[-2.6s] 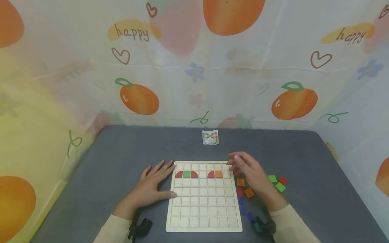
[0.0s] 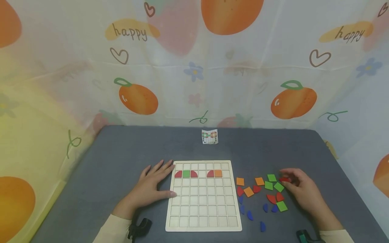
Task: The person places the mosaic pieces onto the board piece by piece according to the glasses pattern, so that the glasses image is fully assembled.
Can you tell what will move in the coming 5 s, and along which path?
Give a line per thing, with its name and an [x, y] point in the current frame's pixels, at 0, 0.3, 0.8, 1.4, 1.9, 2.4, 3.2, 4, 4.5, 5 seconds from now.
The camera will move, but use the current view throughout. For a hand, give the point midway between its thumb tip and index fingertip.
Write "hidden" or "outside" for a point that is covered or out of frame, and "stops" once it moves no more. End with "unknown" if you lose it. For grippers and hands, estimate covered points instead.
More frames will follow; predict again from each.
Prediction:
red quarter-circle tile: [284, 180] [283, 176] [270, 174] [246, 173] [230, 173] [226, 173] stops
right hand: [275, 177] [274, 176] [262, 174] [240, 172] [227, 173] [223, 171] [227, 164] [265, 158] [267, 167] [263, 173]

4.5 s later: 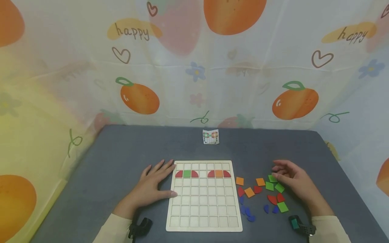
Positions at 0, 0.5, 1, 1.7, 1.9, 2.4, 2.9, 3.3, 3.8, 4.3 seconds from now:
green square tile: [272, 178] [272, 177] [271, 173] [245, 174] [234, 175] [199, 188] [182, 184] [179, 181] stops
right hand: [268, 167] [264, 174] [264, 172] [241, 172] [229, 175] [194, 185] [178, 181] [176, 179] [175, 176] [177, 173]

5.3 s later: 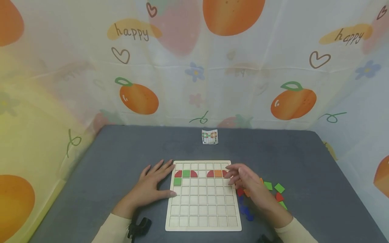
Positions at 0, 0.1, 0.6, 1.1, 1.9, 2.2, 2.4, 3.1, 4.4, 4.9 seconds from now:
green square tile: [279, 188] [279, 188] [279, 188] [279, 188] [280, 181] [275, 179] [266, 180] [229, 186] [194, 181] [193, 181]
right hand: [228, 169] [234, 169] [265, 167] [272, 178] [270, 179] [266, 178] [259, 178] [224, 184] [190, 179] [190, 177]

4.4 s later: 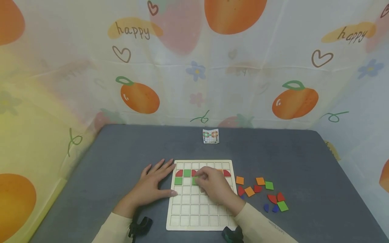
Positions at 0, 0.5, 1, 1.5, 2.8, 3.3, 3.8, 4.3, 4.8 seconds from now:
green square tile: [269, 186] [269, 186] [269, 186] [269, 186] [269, 186] [269, 185] [270, 182] [261, 181] [236, 184]
right hand: [191, 178] [191, 177] [190, 178] [216, 175] [262, 179] [262, 183] [264, 178] [255, 178] [232, 182]

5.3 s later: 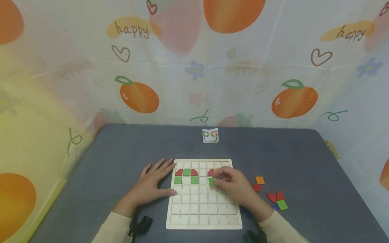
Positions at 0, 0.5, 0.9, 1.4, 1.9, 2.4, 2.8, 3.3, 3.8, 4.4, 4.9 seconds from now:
green square tile: [213, 182] [203, 180] stops
orange square tile: [260, 180] [260, 180] [260, 180] [260, 180] [260, 180] [260, 180] [260, 180] [260, 180] [260, 178] [259, 177] [248, 177]
right hand: [209, 180] [201, 178] [199, 176] [199, 175] [214, 168] [241, 163] [261, 161] [254, 172] [254, 176] [252, 173] [243, 175]

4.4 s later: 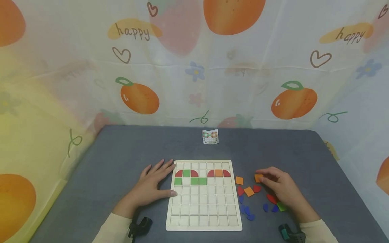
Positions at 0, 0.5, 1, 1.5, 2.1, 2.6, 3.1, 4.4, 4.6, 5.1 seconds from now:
orange square tile: [259, 178] [248, 178] [234, 182] [219, 180] [212, 180] stops
right hand: [252, 174] [243, 176] [230, 180] [215, 178] [208, 178] [209, 176] [208, 175] [244, 168] [238, 173] [236, 180]

